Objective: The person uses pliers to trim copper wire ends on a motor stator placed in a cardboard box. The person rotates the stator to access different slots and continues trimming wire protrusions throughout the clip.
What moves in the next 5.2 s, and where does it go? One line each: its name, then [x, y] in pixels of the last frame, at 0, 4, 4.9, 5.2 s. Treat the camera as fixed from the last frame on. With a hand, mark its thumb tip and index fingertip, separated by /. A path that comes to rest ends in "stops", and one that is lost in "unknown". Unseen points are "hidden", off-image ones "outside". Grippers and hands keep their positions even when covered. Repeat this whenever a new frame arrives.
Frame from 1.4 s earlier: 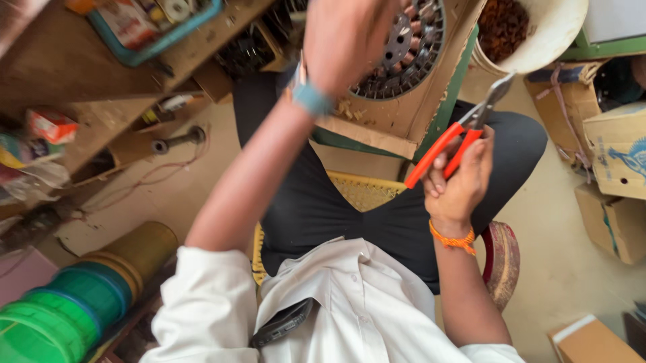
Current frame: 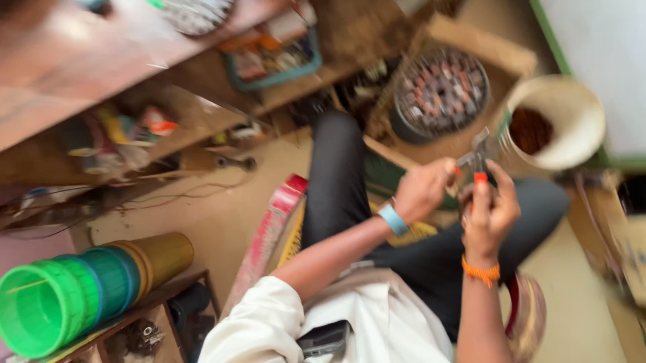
orange-handled cutting pliers: [474, 169] [432, 157] [433, 168] [437, 173]
copper-wound motor stator: [441, 91] [444, 101] stops
left hand: [451, 165]/[451, 174] [456, 70]/[480, 69] [472, 76]/[481, 66] [472, 70]/[479, 62]
right hand: [480, 183]/[489, 162] [438, 170]/[445, 170] [420, 182]/[411, 182] [414, 181]/[413, 180]

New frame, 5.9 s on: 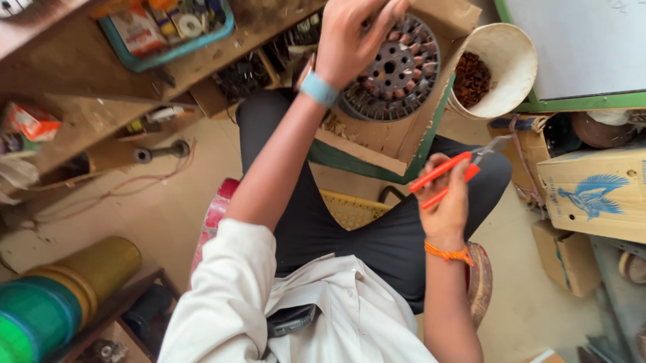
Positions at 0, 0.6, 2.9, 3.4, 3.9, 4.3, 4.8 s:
orange-handled cutting pliers: [459, 167] [452, 176] [393, 134] [382, 125] [384, 123] [381, 121] [381, 131]
left hand: [399, 5]/[399, 3] [433, 163]/[439, 182] unknown
right hand: [471, 161]/[436, 157] [468, 178]/[477, 162] [414, 145]/[402, 146] [400, 141]/[399, 133] [406, 147]/[395, 139] [396, 141]/[388, 132] [386, 143]/[346, 146]

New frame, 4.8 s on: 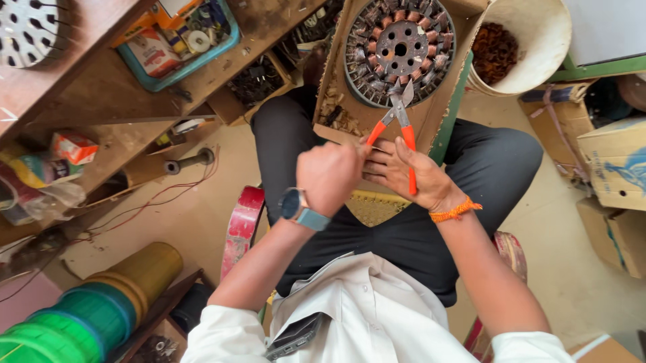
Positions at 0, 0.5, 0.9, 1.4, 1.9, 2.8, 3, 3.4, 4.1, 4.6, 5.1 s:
orange-handled cutting pliers: [396, 124] [408, 138] [407, 126] [464, 112] [476, 108] [465, 94] [468, 93] [463, 95] [466, 94] [479, 115] [479, 130]
left hand: [364, 147]/[348, 155] [387, 85]/[388, 50] [375, 83]/[382, 66] [399, 114]/[401, 86] [396, 115]/[399, 96] [395, 114]/[393, 86] [397, 115]/[389, 90] [392, 99]/[388, 91] [397, 101]/[389, 92] [395, 108]/[400, 96] [394, 116]/[399, 109]
right hand: [401, 137]/[361, 143] [392, 149]/[387, 160] [398, 139]/[405, 131] [470, 118]/[425, 129] [464, 112]/[439, 117] [480, 100]/[466, 96] [485, 98]/[467, 94] [477, 99]/[463, 94] [472, 101]/[465, 96] [490, 108]/[486, 113] [504, 117]/[491, 127]

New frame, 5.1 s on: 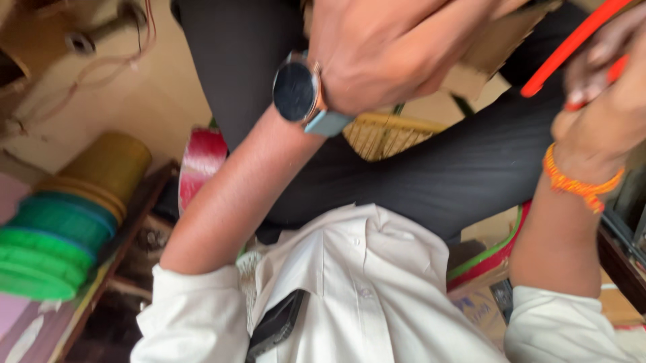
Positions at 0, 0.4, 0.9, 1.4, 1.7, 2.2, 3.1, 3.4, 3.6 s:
orange-handled cutting pliers: [591, 40] outside [487, 73] [475, 92] [467, 81] [459, 80] [468, 68] [472, 46] [466, 37]
left hand: [459, 16]/[475, 2] [498, 86]/[491, 92] [428, 72]/[438, 113] [429, 65]/[409, 61] [413, 44]/[393, 37] [426, 37]/[416, 30] [424, 28]/[404, 27] [441, 47]/[420, 37] outside
right hand: outside/[612, 37] outside/[644, 47] [536, 90]/[533, 67] [528, 101]/[506, 80] [520, 92]/[499, 65] [511, 101]/[470, 83] [535, 73]/[463, 80] [525, 81]/[470, 72] [508, 74]/[461, 69]

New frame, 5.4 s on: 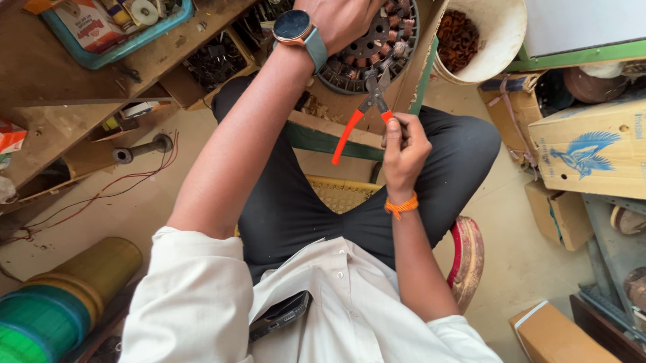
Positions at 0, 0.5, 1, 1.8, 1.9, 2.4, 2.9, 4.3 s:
orange-handled cutting pliers: [371, 109] [357, 108] [358, 107] [356, 108] [352, 106] [348, 117] [403, 131] [371, 111]
right hand: [393, 121]/[390, 124] [380, 124]/[376, 122] [390, 117]/[380, 123] [371, 123]/[346, 116] [356, 129]/[324, 126] [330, 131]/[327, 135] [394, 137]/[372, 134] [396, 131]/[392, 117]

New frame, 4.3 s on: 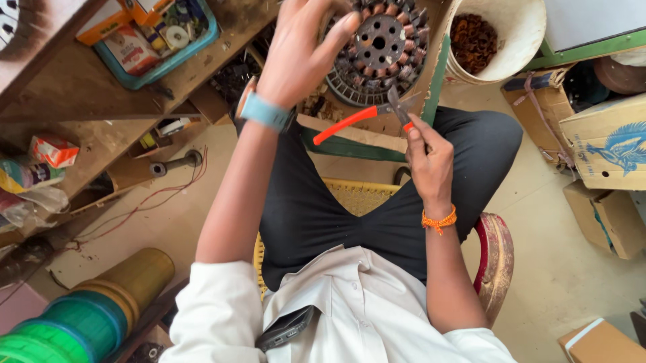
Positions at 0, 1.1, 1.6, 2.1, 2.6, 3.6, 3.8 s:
orange-handled cutting pliers: [386, 111] [386, 119] [388, 117] [391, 121] [401, 127] stops
copper-wound motor stator: [378, 45] hidden hidden [386, 59] stops
right hand: [410, 128]/[407, 116] [399, 129]/[400, 129] [405, 116]/[413, 114] [420, 130]/[416, 127] [423, 140]/[418, 131] [406, 167]/[377, 141] [403, 158]/[375, 139]

